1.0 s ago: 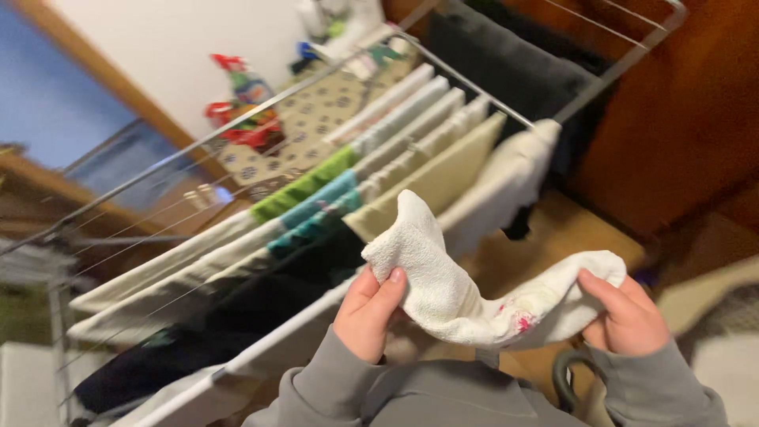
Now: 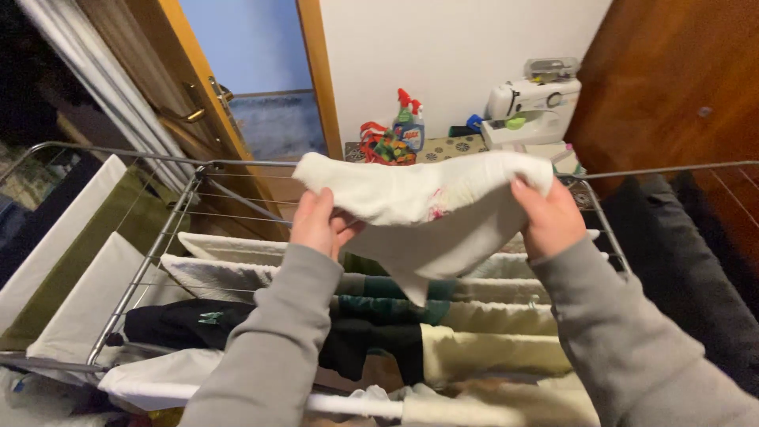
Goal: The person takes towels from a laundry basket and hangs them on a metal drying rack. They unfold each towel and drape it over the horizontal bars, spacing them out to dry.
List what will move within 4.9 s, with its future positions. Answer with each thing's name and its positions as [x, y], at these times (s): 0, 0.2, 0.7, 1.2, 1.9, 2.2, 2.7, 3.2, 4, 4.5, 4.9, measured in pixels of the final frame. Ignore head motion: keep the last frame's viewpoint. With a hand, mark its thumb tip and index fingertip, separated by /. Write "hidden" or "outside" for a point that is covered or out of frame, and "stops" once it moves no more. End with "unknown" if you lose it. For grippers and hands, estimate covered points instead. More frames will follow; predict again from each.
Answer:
white towel with pink embroidered flowers: [425, 213] [428, 205] [407, 215] [391, 189] [399, 121] [390, 86] [390, 47] [398, 43] [392, 118] [405, 186] [401, 244]
left hand: [328, 189]/[328, 182] [372, 180]/[367, 169] [394, 179]/[407, 164] [338, 171]/[337, 166] [338, 97]/[347, 53] [346, 54]/outside [342, 25]/outside [350, 7]/outside [348, 88]/[351, 74] [326, 180]/[341, 168] [360, 245]/[359, 246]
right hand: [508, 180]/[512, 163] [465, 147]/[467, 134] [401, 183]/[402, 164] [499, 140]/[490, 120] [484, 70]/[521, 23] outside outside outside [473, 88]/[479, 47] [481, 171]/[470, 164] [427, 228]/[446, 213]

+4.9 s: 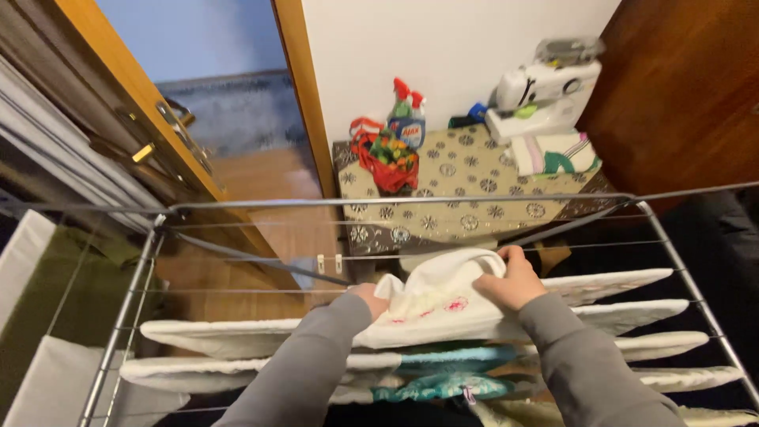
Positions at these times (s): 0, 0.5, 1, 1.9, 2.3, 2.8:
white towel with pink embroidered flowers: [441, 302] [438, 300] [423, 288] [437, 289] [439, 288] [416, 292]
left hand: [389, 307]/[384, 300] [409, 290]/[395, 299] [368, 284]/[356, 289] [376, 291]/[354, 293] [342, 286]/[337, 302] [303, 285]/[297, 284]
right hand: [478, 286]/[495, 260] [436, 292]/[447, 311] [441, 291]/[460, 306] [510, 280]/[511, 286] [526, 274]/[527, 280] [516, 268]/[525, 263]

